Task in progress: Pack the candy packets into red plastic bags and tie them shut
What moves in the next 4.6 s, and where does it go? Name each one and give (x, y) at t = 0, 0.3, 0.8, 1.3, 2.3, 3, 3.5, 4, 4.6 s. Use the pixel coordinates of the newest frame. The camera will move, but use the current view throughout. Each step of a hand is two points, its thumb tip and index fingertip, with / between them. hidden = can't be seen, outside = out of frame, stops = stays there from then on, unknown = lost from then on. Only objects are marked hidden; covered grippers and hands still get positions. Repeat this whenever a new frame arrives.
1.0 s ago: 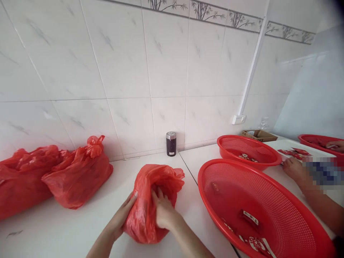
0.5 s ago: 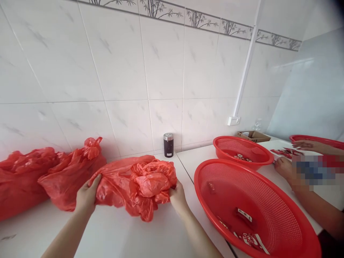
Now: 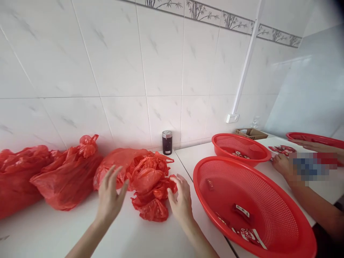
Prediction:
bunch of crumpled red plastic bags: (149, 176) (153, 171) (167, 167) stops
thin red plastic bag: (152, 206) (156, 203) (166, 192) (166, 217) (165, 212) (131, 244) (138, 237) outside outside
left hand: (127, 181)/(122, 168) (150, 187)/(154, 179) (152, 188)/(156, 178) (166, 198)/(166, 190) unknown
right hand: (170, 190)/(170, 178) (172, 210)/(166, 204) (185, 200)/(182, 196) (173, 217)/(170, 217) (177, 196)/(176, 188) (179, 200)/(173, 190) (172, 189)/(173, 188) (167, 195)/(168, 186) outside

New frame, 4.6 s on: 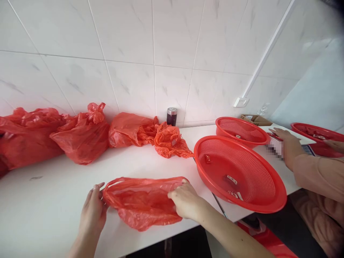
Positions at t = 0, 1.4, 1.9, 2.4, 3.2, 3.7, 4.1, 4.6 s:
thin red plastic bag: (144, 203) hidden (232, 221) (207, 216) (172, 209) (175, 220) (154, 174) (146, 174)
handful of red candy packets: (232, 188) (221, 182) (227, 186) (224, 181) (176, 198) (174, 206) hidden hidden
right hand: (177, 204)/(174, 208) (202, 170)/(200, 159) (223, 192)/(222, 184) (213, 178)/(213, 177) (179, 216)/(169, 202) (203, 194)/(198, 195) (198, 121)/(197, 123) (177, 160)/(179, 151)

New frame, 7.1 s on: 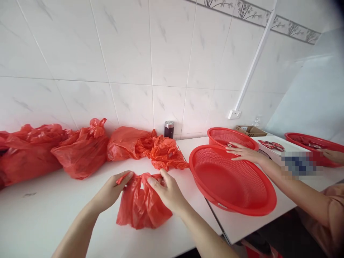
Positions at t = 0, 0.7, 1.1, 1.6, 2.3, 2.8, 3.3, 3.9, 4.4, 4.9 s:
bunch of crumpled red plastic bags: (167, 154) (167, 154) (167, 154) (167, 154) (167, 154) (167, 154) (167, 154) (167, 154) (167, 154) (159, 157)
thin red plastic bag: (142, 204) (142, 198) (143, 195) (141, 198) (143, 201) (141, 203) (143, 200) (94, 203) outside outside
left hand: (131, 176)/(134, 188) (130, 181)/(132, 186) (124, 187)/(128, 187) (124, 191)/(122, 190) (133, 182)/(131, 184) (132, 181)/(129, 182) (119, 172)/(120, 170) (99, 192)/(95, 193) outside (28, 202)/(28, 196)
right hand: (153, 179)/(161, 184) (157, 189)/(157, 185) (163, 188)/(160, 185) (162, 189)/(161, 187) (156, 185)/(158, 184) (157, 189)/(158, 193) (164, 179)/(171, 187) (166, 178)/(168, 180) (162, 182)/(165, 185) (170, 167)/(171, 164)

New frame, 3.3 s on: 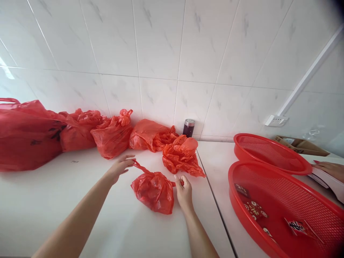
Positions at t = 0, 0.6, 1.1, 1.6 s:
bunch of crumpled red plastic bags: (181, 156) (181, 156) (181, 156) (175, 153)
thin red plastic bag: (154, 191) (113, 181) (13, 172) (13, 189)
left hand: (137, 159)/(138, 158) (119, 172)/(116, 172) (9, 182)/(1, 178) (73, 165)/(74, 161)
right hand: (176, 176)/(182, 186) (179, 176)/(180, 178) (174, 179)/(176, 182) (185, 166)/(186, 163)

